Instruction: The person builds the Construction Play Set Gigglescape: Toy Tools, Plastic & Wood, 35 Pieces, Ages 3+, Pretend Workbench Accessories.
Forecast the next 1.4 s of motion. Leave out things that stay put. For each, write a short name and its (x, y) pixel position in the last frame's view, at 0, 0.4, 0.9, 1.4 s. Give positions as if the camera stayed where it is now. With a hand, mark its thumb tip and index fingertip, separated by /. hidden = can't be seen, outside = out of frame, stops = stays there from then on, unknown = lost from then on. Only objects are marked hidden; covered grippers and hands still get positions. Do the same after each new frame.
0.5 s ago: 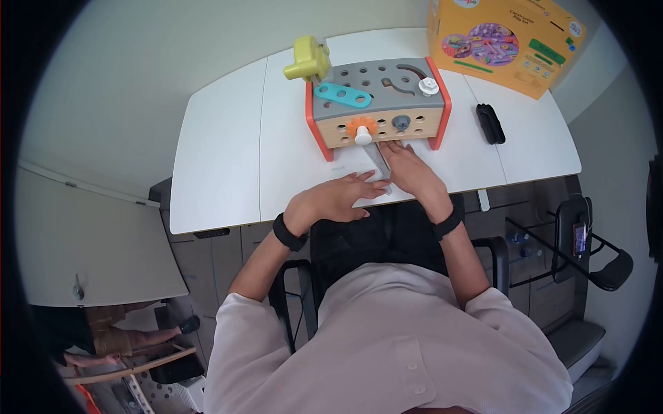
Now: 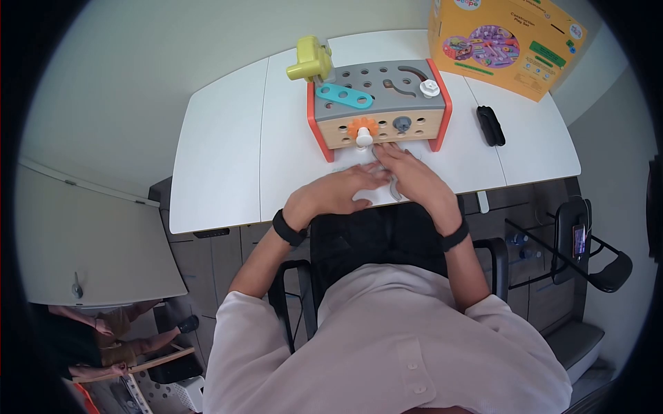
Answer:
gray toy wrench: (382, 167) (387, 154) (390, 149) (393, 149)
left hand: (366, 207)/(388, 182) (358, 193)/(363, 157) (356, 193)/(360, 157) (347, 195)/(360, 171)
right hand: (388, 179)/(375, 148) (414, 193)/(394, 176) (408, 167)/(391, 152) (431, 176)/(407, 166)

